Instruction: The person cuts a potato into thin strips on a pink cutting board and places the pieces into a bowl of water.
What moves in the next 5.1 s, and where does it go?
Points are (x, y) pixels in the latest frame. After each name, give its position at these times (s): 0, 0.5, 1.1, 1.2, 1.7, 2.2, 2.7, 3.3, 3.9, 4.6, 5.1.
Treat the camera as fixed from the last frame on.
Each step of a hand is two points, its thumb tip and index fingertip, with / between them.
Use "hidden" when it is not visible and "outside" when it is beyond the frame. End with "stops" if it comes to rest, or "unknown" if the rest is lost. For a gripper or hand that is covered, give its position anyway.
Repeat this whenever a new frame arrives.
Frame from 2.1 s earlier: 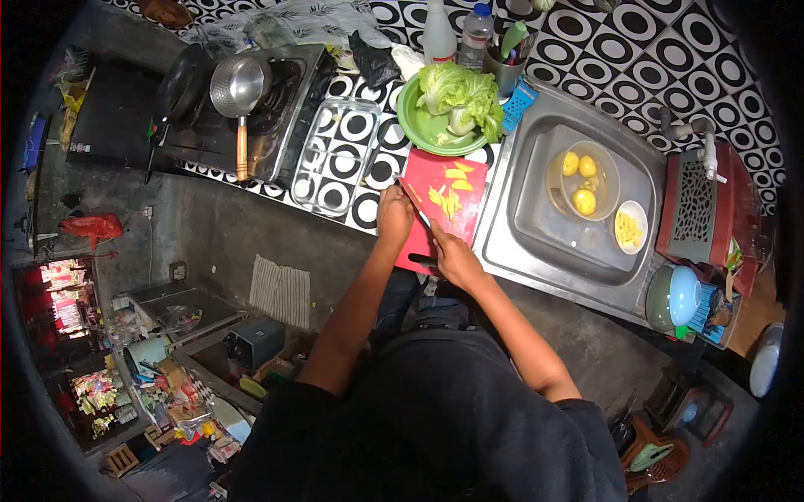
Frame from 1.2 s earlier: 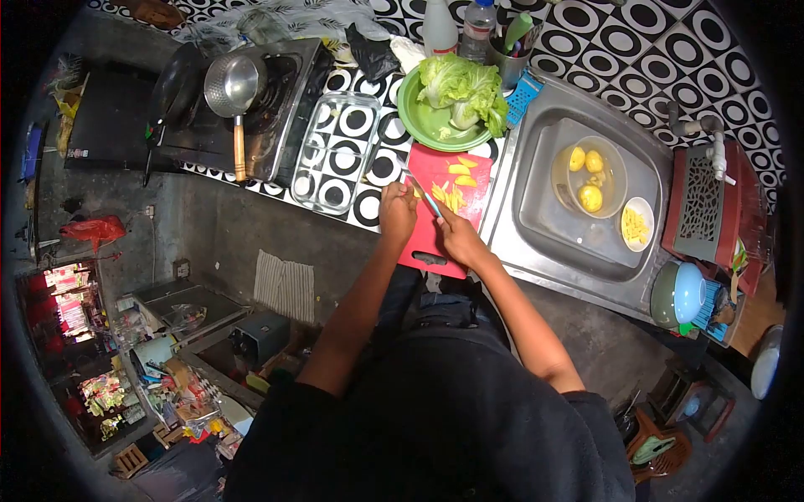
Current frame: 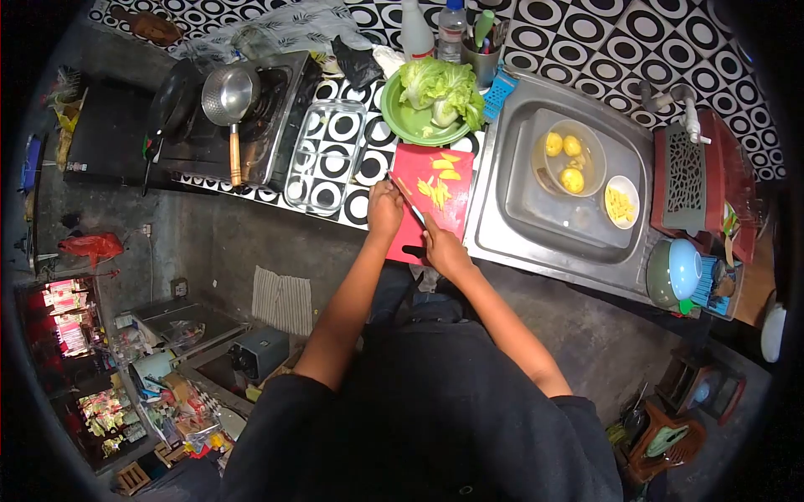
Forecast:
knife with light blue handle: (410, 203) (419, 217) (412, 220) (411, 219) (414, 214) (414, 222) (425, 223) (429, 219) (411, 219) (406, 223) (404, 220)
right hand: (426, 234)/(427, 215) (437, 253)/(439, 234) (425, 257)/(430, 236) (423, 256)/(429, 236) (419, 254)/(428, 235) (420, 261)/(428, 238) (442, 260)/(446, 238) (446, 256)/(445, 233) (423, 256)/(426, 233) (411, 260)/(416, 239) (408, 257)/(414, 241)

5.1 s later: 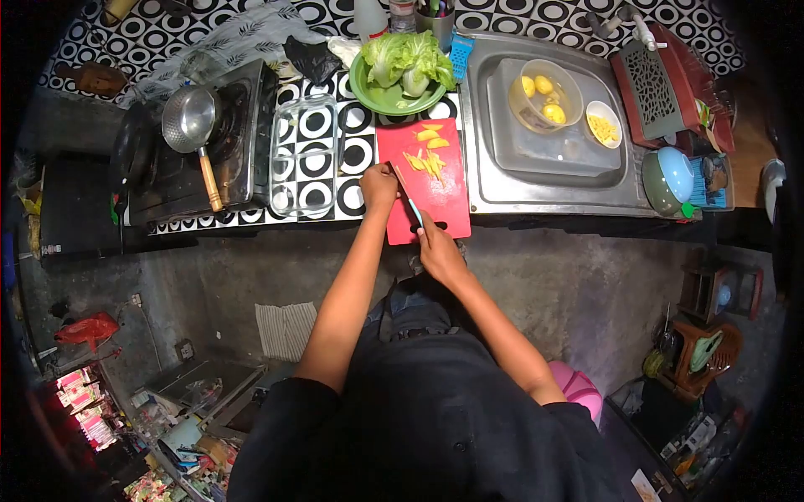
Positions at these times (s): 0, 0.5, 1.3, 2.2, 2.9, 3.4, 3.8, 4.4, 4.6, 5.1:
knife with light blue handle: (406, 193) (407, 194) (405, 193) (406, 192) (401, 185) (397, 175) (394, 168) (383, 155) (385, 156) (401, 173)
right hand: (421, 229)/(421, 212) (416, 228)/(424, 232) (413, 226)/(423, 232) (412, 224)/(423, 229) (409, 217)/(420, 223) (405, 207)/(415, 211) (403, 198)/(412, 205) (393, 184)/(402, 183) (397, 183)/(405, 183) (420, 203)/(428, 201)

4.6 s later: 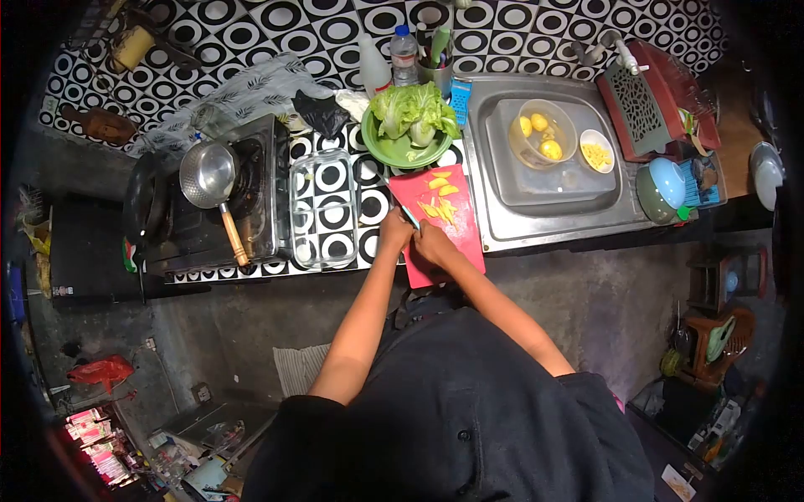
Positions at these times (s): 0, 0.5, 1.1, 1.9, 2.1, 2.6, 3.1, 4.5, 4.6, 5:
knife with light blue handle: (401, 206) (417, 222) (441, 226) (452, 225) (456, 220) (457, 228) (450, 240) (433, 240) stops
left hand: (408, 221)/(406, 217) (406, 222)/(405, 220) (442, 242)/(446, 226) (461, 227)/(457, 210) (440, 213)/(434, 201) (423, 239)/(412, 218) (421, 232)/(410, 218) (409, 225)/(403, 225) (407, 224)/(401, 224) (400, 225)/(394, 223)
right hand: (414, 231)/(422, 230) (437, 248)/(444, 245) (474, 242)/(473, 231) (482, 230)/(472, 219) (486, 232)/(480, 221) (487, 249)/(479, 234) (477, 264)/(470, 250) (456, 273)/(455, 256) stops

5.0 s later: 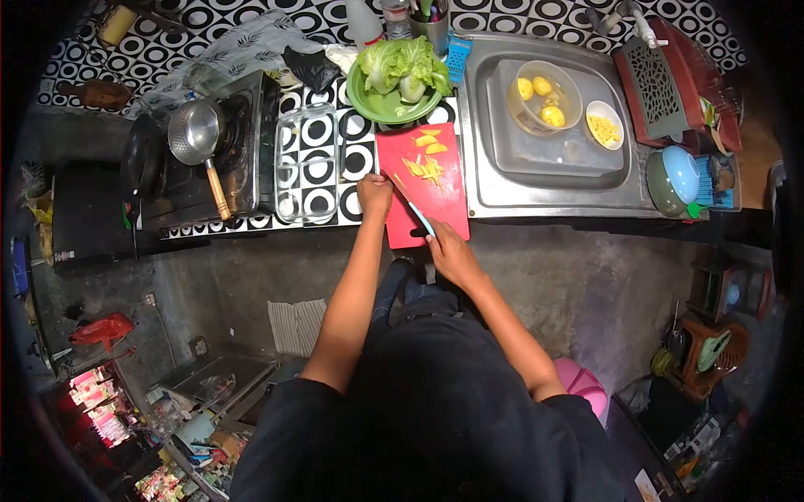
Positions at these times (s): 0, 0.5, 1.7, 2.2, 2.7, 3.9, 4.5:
knife with light blue handle: (407, 201) (407, 202) (403, 199) (404, 197) (402, 195) (399, 187) (388, 170)
right hand: (430, 237)/(429, 219) (428, 240)/(427, 220) (417, 235)/(422, 234) (417, 233)/(426, 236) (415, 231)/(424, 235) (413, 218)/(422, 221) (398, 199)/(408, 200)

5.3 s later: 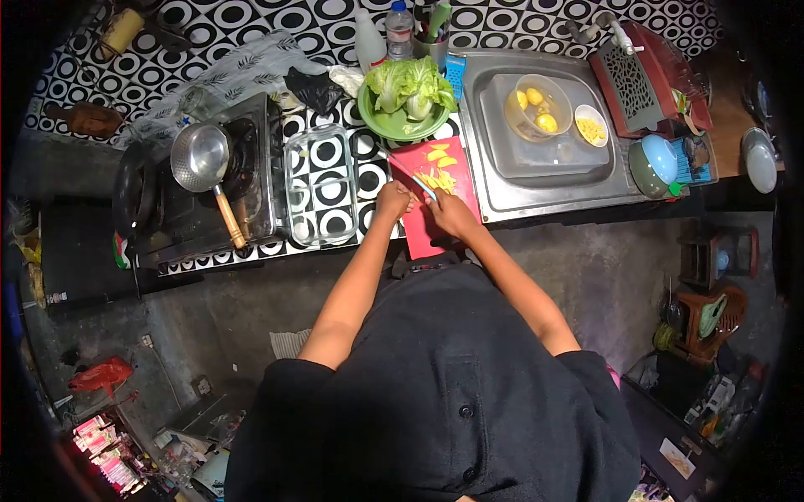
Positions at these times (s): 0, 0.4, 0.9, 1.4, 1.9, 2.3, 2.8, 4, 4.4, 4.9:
knife with light blue handle: (410, 174) (415, 184) (421, 197) (441, 200) (443, 208) (439, 209) (433, 209) (428, 210) stops
right hand: (427, 200)/(436, 199) (433, 210)/(441, 213) (438, 224)/(439, 228) (459, 227)/(459, 231) (463, 234)/(463, 236) (464, 233)/(463, 233) (457, 233)/(456, 233) (450, 237)/(452, 238) stops

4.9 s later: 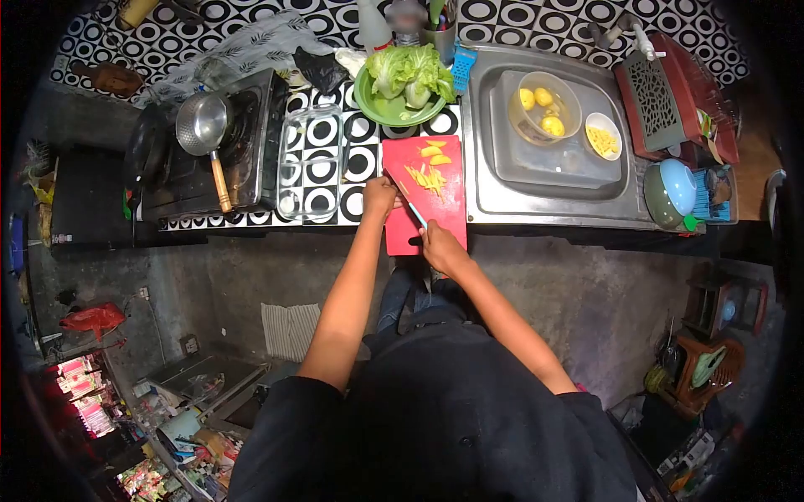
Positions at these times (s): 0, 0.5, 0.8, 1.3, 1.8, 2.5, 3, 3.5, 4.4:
knife with light blue handle: (406, 198) (407, 198) (407, 197) (406, 194) (405, 191) (397, 179) (410, 179) (417, 189) (418, 191)
right hand: (421, 229)/(429, 233) (421, 227)/(430, 232) (419, 226)/(427, 230) (420, 224)/(429, 229) (417, 218)/(428, 224) (407, 204)/(419, 210) (420, 205)/(434, 211) (426, 215)/(437, 223) (427, 220)/(434, 228)

